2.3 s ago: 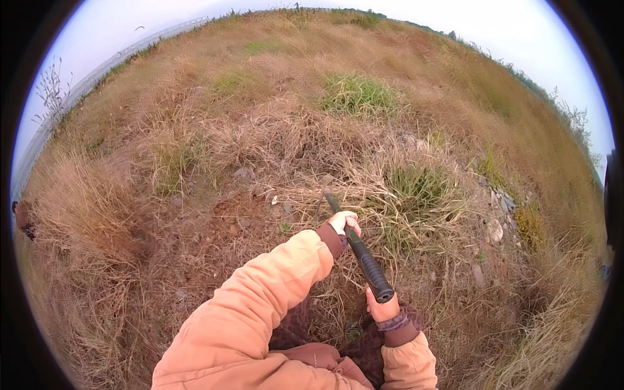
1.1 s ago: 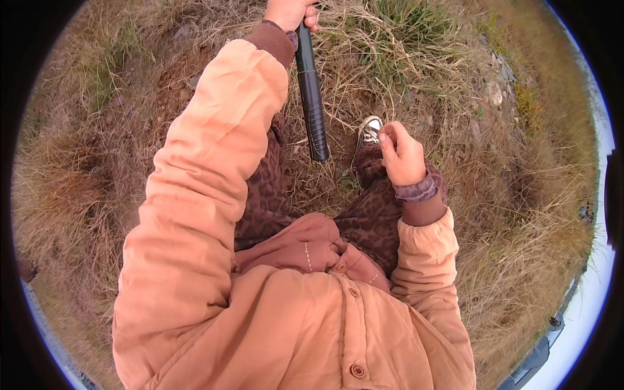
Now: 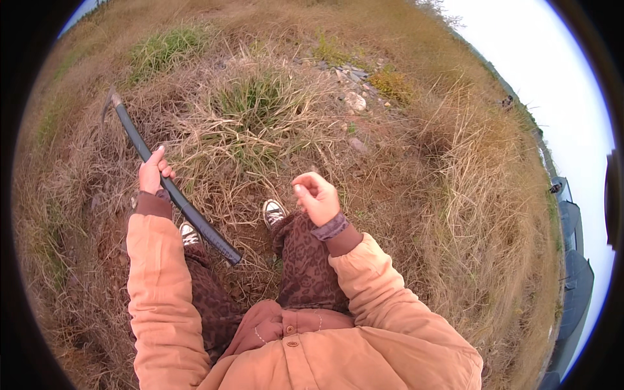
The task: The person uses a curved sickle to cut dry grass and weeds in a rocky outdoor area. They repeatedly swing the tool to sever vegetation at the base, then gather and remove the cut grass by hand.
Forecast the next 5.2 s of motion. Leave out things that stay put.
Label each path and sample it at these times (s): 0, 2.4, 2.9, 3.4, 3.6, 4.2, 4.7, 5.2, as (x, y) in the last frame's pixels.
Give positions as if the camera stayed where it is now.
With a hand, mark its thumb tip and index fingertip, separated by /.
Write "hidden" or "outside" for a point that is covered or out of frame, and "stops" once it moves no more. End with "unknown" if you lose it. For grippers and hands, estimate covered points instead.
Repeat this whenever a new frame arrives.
curved sickle with long dark green handle: (144, 152) (182, 141) (185, 85) (240, 49) (280, 72) (360, 151) (369, 163) (341, 145)
bunch of dry and green grass: (215, 141) (215, 141) (215, 141) (215, 141) (215, 141) (215, 141) (217, 153) (219, 166)
left hand: (161, 146)/(158, 156) (182, 99)/(178, 103) (199, 86)/(196, 90) (260, 46)/(254, 50) (283, 42)/(281, 47) (260, 164)/(267, 149) (213, 150)/(209, 155) (219, 170)/(213, 169)
right hand: (298, 187)/(295, 184) (266, 278)/(269, 280) (311, 244)/(313, 246) (296, 115)/(295, 107) (290, 114)/(295, 107) (347, 208)/(352, 210) (346, 227)/(352, 228) (340, 202)/(346, 202)

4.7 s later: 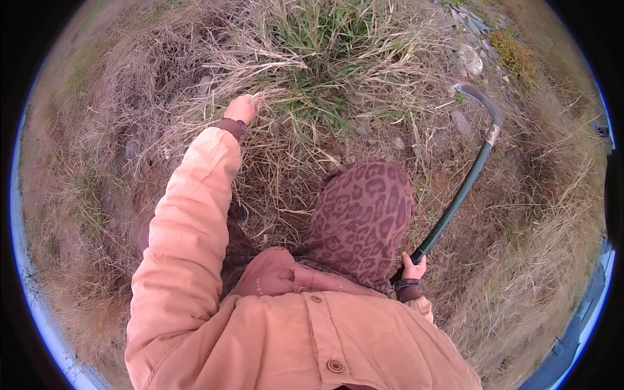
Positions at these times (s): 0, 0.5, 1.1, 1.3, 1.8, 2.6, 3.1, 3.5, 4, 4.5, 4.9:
curved sickle with long dark green handle: (470, 180) (447, 136) (456, 162) (425, 214) (425, 170) (384, 78) (324, 66) (453, 91) (400, 103) (354, 64) (380, 71)
bunch of dry and green grass: (268, 99) (269, 115) (277, 108) (286, 103) (290, 104) (266, 90) (266, 90) (295, 42) (284, 54) (295, 50) (288, 51)
left hand: (261, 99)/(256, 103) (268, 128)/(260, 125) (275, 121)/(278, 112) (280, 120)/(286, 107) (290, 122)/(296, 109) (353, 130)/(366, 122) (353, 83)/(366, 78) (302, 58)/(310, 49) (299, 76)/(304, 60) (312, 80)/(348, 61) (292, 60)/(313, 52)
right hand: (408, 247)/(413, 251) (415, 212)/(422, 217) (411, 230)/(417, 234) (390, 280)/(396, 281) (398, 214)/(403, 215) (404, 162)/(411, 153) (396, 155)/(401, 141) (423, 187)/(430, 183) (387, 179)/(393, 177) (392, 144)/(398, 133) (387, 163)/(394, 156)

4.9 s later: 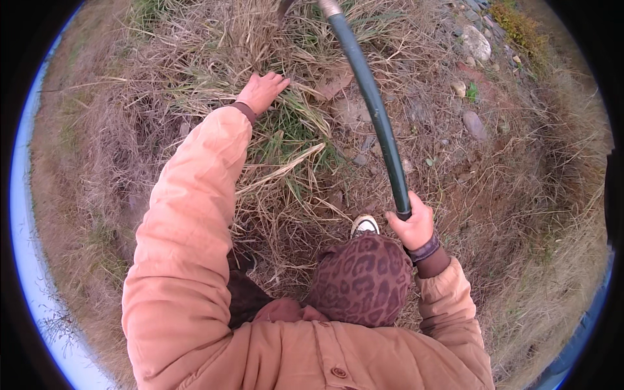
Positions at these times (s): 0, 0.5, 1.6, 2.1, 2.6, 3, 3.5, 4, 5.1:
curved sickle with long dark green handle: (371, 96) (394, 173) (358, 153) (360, 161) (378, 200) (371, 178) (364, 147) (353, 136) (362, 191)
bunch of dry and green grass: (263, 78) (264, 99) (265, 146) (237, 122) (230, 124) stops
left hand: (268, 91)/(289, 75) (255, 108)/(273, 96) (281, 181)/(266, 162) (222, 129)/(221, 127) (217, 135)/(213, 130) (217, 131)/(213, 128) (215, 134)/(212, 134) (215, 127)/(213, 139) (218, 128)/(216, 135)
right hand: (391, 214)/(398, 204) (404, 260)/(408, 252) (370, 228)/(375, 224) (371, 238)/(378, 233) (390, 277)/(393, 266) (379, 262)/(383, 253) (378, 227)/(383, 217) (376, 215)/(379, 206) (375, 263)/(379, 255)

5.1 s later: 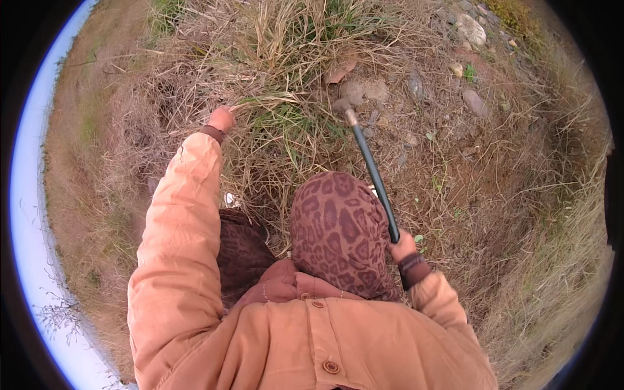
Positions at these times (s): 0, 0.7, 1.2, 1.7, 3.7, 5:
curved sickle with long dark green handle: (370, 163) (405, 141) (402, 147) (322, 80) (341, 91) (374, 89)
bunch of dry and green grass: (246, 105) (257, 120) (274, 131) (289, 144) (238, 139) (253, 123)
left hand: (236, 109)/(234, 115) (281, 146)/(286, 125) (302, 147)/(295, 138) (316, 152)/(317, 150) (272, 134)/(269, 105) (279, 128)/(271, 124)
right hand: (385, 233)/(388, 227) (405, 234)/(408, 227) (451, 243)/(455, 238) (388, 137)/(389, 126) (385, 163)/(389, 157) (436, 164)/(438, 156)

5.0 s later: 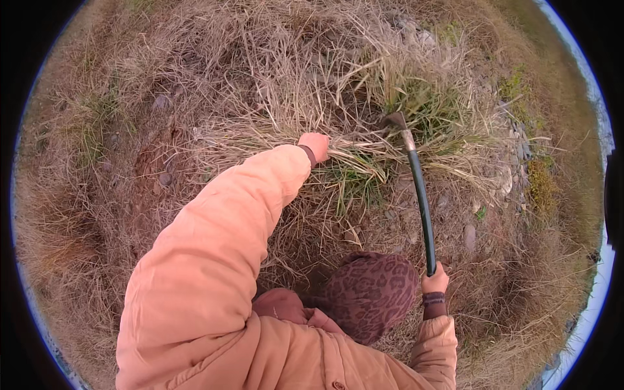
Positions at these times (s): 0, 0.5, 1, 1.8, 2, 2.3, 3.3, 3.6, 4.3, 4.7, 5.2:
curved sickle with long dark green handle: (420, 187) (399, 174) (395, 194) (397, 152) (393, 169) (395, 175) (394, 218) (400, 161) (396, 165) (394, 181) (400, 221)
bunch of dry and green grass: (307, 135) (306, 155) (315, 164) (318, 172) (318, 169) (316, 174) (314, 177) (313, 174) (309, 179) (311, 189) (301, 184)
left hand: (326, 158)/(320, 148) (323, 177)/(326, 171) (331, 182)/(335, 173) (339, 190)/(337, 187) (338, 190)/(338, 185) (337, 193)/(335, 189) (331, 197)/(331, 192) (331, 195)/(331, 190) (331, 202)/(330, 197) (333, 212)/(332, 206) (319, 209)/(317, 204)
right hand: (426, 270)/(430, 265) (412, 261)/(421, 261) (402, 262)/(410, 262) (400, 247)/(410, 242) (399, 246)/(409, 244) (393, 262)/(401, 258) (385, 312)/(394, 303) (393, 254)/(402, 248) (402, 254)/(411, 252) (406, 269)/(414, 262) (403, 323)/(410, 314)

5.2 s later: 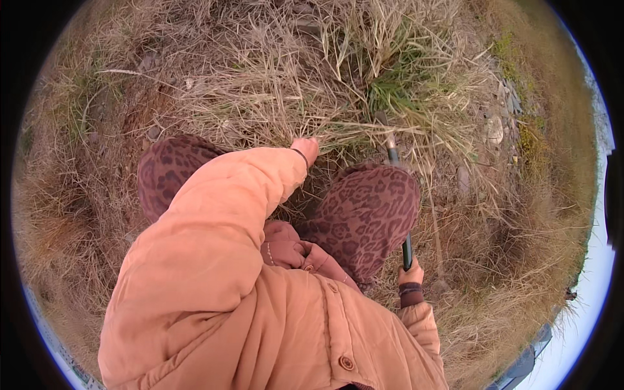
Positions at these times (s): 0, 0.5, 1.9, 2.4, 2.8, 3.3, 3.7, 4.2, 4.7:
curved sickle with long dark green handle: (394, 159) (397, 157) (389, 166) (386, 129) (392, 175) (441, 188) (444, 242) (386, 158) (448, 263)
bunch of dry and green grass: (293, 125) (290, 133) (291, 90) (289, 98) (285, 116) (281, 131) (280, 142) (276, 141) (283, 138)
left hand: (311, 148)/(309, 143) (310, 159)/(309, 153) (317, 126)/(338, 105) (308, 129)/(310, 126) (301, 150)/(303, 146) (296, 161)/(300, 154) (297, 192)/(305, 155) (284, 196)/(304, 160) (289, 157)/(304, 144)
right hand: (404, 265)/(410, 255) (414, 250)/(420, 240) (402, 278)/(406, 264) (426, 197)/(429, 188) (430, 274)/(435, 265) (479, 260)/(480, 248) (470, 292)/(474, 287) (446, 213)/(447, 207) (473, 324)/(475, 319)

